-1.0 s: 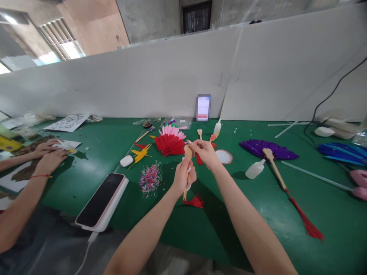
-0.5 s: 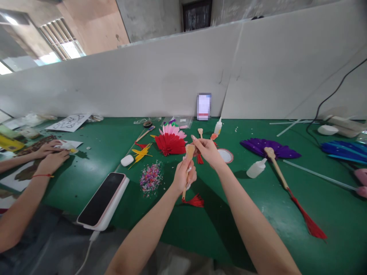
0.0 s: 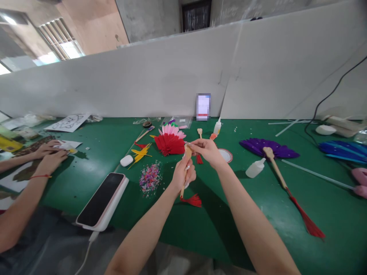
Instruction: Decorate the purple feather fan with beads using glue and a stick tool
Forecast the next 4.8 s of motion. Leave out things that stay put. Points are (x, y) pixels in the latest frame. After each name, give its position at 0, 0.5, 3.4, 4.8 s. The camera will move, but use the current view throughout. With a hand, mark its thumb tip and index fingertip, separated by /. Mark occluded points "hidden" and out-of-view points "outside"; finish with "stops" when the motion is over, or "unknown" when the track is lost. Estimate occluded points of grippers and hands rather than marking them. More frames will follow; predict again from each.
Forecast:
wooden fan handle with red tassel: (185, 171) (185, 170) (191, 172) (191, 177)
left hand: (187, 154)/(189, 168) (186, 154)/(189, 168) (193, 161)/(194, 160) (197, 160)/(197, 175)
right hand: (188, 146)/(188, 147) (189, 139)/(191, 148) (189, 148)/(190, 147) (200, 153)/(203, 162)

